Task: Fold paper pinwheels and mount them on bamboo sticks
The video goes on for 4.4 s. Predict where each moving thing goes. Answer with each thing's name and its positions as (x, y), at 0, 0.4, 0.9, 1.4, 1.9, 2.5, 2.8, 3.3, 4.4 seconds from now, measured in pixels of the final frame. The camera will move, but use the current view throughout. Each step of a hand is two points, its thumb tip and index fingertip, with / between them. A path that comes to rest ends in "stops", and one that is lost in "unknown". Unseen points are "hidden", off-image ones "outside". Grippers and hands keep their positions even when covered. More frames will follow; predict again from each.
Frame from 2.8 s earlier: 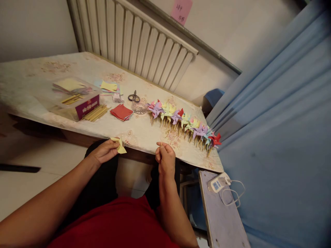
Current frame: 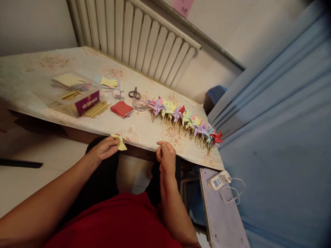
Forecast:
yellow paper pinwheel: (120, 141) (120, 141) (120, 141) (120, 141) (137, 144) (150, 148) stops
bamboo stick: (161, 147) (161, 148) (162, 145) (162, 146) (163, 144) (156, 149) (154, 149) stops
left hand: (122, 142)/(121, 138) (121, 142)/(120, 138) (122, 142)/(121, 137) (122, 142)/(122, 138) (139, 144)/(136, 142) (152, 148)/(148, 148) (152, 149)/(147, 148) stops
right hand: (162, 143)/(158, 143) (162, 143)/(159, 143) (162, 145)/(160, 139) (162, 145)/(160, 142) (162, 145)/(161, 139) (155, 150)/(156, 148) (153, 151)/(154, 149) (150, 152)/(152, 150) (150, 151)/(153, 151)

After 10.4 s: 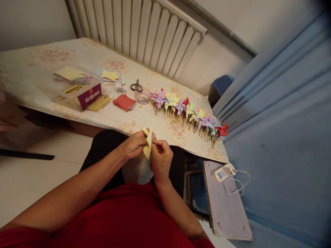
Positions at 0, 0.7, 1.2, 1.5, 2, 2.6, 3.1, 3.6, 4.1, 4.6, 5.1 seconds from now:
yellow paper pinwheel: (148, 141) (150, 138) (149, 132) (154, 131) (161, 134) (158, 134) (156, 131) (154, 133) stops
bamboo stick: hidden hidden (151, 145) (156, 144) (161, 146) (158, 145) (157, 142) (154, 144) stops
left hand: (152, 141)/(149, 139) (153, 135)/(149, 135) (151, 131)/(149, 130) (150, 128)/(152, 132) (156, 137)/(153, 140) (142, 139)/(145, 139) (146, 140)/(147, 140) (149, 134)/(150, 136) stops
right hand: (151, 142)/(151, 143) (150, 144)/(152, 144) (152, 150)/(150, 151) (157, 148)/(155, 150) (161, 149)/(160, 151) (158, 149)/(158, 150) (156, 147)/(155, 148) (154, 147)/(153, 148) stops

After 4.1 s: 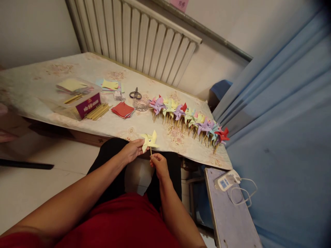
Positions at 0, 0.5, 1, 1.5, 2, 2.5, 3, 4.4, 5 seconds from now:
left hand: (147, 141)/(146, 141) (147, 142)/(145, 142) (148, 142)/(146, 142) (148, 142)/(147, 142) (148, 143)/(146, 142) (142, 139)/(144, 135) (141, 140)/(143, 140) (148, 150)/(147, 151) (152, 154)/(149, 157)

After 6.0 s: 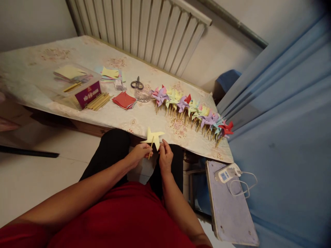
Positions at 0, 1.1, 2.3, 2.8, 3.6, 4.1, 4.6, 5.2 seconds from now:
left hand: (154, 149)/(151, 151) (154, 149)/(151, 151) (151, 143)/(151, 144) (152, 145)/(153, 145) (153, 146)/(153, 145) (144, 140)/(143, 141) (147, 139)/(147, 138) (148, 140)/(147, 143)
right hand: (161, 146)/(161, 140) (159, 146)/(158, 145) (151, 152)/(151, 152) (150, 151)/(149, 151) (149, 151)/(148, 152) stops

